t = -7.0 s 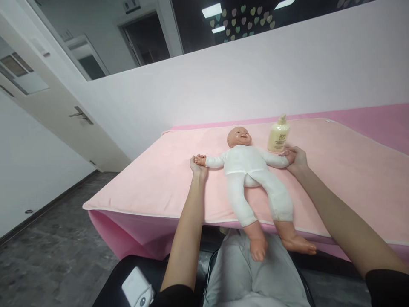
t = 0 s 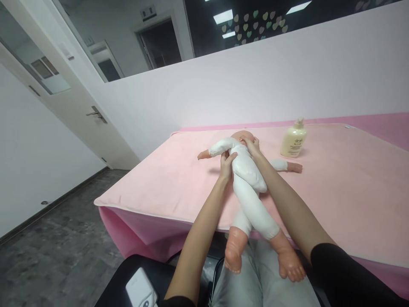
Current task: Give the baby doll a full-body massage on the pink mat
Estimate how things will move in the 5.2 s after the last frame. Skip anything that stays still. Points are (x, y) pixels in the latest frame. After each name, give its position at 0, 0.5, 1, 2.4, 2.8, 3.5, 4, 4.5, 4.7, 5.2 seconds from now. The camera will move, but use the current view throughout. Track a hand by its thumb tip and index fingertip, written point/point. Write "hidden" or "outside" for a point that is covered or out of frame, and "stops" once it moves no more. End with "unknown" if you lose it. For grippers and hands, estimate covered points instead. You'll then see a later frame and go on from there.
right hand: (242, 138)/(252, 137) (239, 140)/(254, 140) (239, 140)/(251, 142) (268, 160)/(267, 157) stops

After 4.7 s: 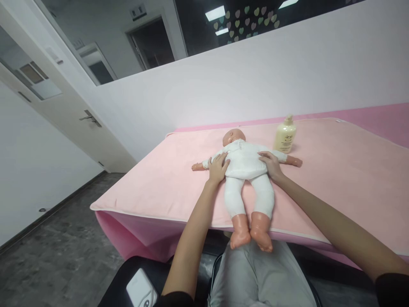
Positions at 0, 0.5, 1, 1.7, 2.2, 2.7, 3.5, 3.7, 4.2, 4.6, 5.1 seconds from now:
left hand: (228, 160)/(228, 153) (228, 160)/(228, 153) (229, 160)/(229, 153) (228, 159)/(230, 154) (241, 167)/(243, 158) (241, 164)/(243, 160) (242, 166)/(246, 161) (242, 165)/(244, 156) (232, 152)/(233, 147) (239, 161)/(240, 155) (237, 161)/(242, 158)
right hand: (260, 157)/(258, 155) (259, 157)/(258, 155) (245, 175)/(251, 166) (249, 170)/(250, 169) (250, 175)/(248, 171) (252, 163)/(250, 163) (248, 161)/(244, 159) (248, 161)/(244, 159) (249, 160)/(244, 158) (248, 160)/(243, 159) (248, 156)/(246, 150)

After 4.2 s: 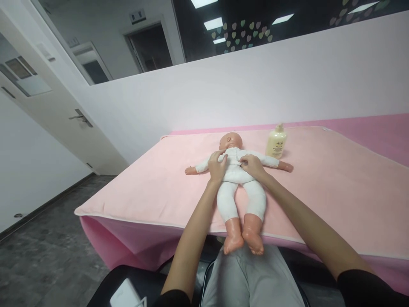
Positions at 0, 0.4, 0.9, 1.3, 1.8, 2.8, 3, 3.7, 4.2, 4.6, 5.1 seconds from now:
left hand: (226, 156)/(227, 151) (233, 165)/(234, 160) (231, 165)/(236, 163) (234, 160)/(235, 161) (232, 157)/(235, 155) (230, 157)/(231, 155) (230, 157)/(232, 156) (229, 157)/(232, 155) (227, 158)/(233, 155) stops
right hand: (243, 165)/(238, 163) (241, 165)/(237, 164) (242, 161)/(240, 155) (242, 159)/(239, 157) (242, 159)/(238, 158) (236, 156)/(238, 154) (237, 155)/(240, 155) (237, 153)/(240, 155) (238, 153)/(239, 154) stops

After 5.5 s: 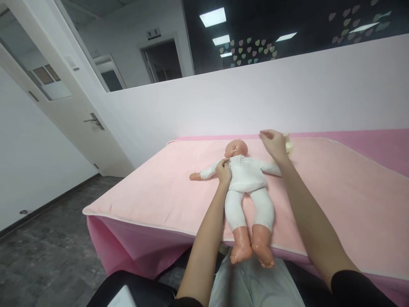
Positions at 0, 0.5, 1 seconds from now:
left hand: (225, 164)/(231, 160) (225, 167)/(230, 165) (228, 167)/(223, 173)
right hand: (261, 135)/(259, 133) (266, 129)/(263, 131) (242, 156)/(241, 152)

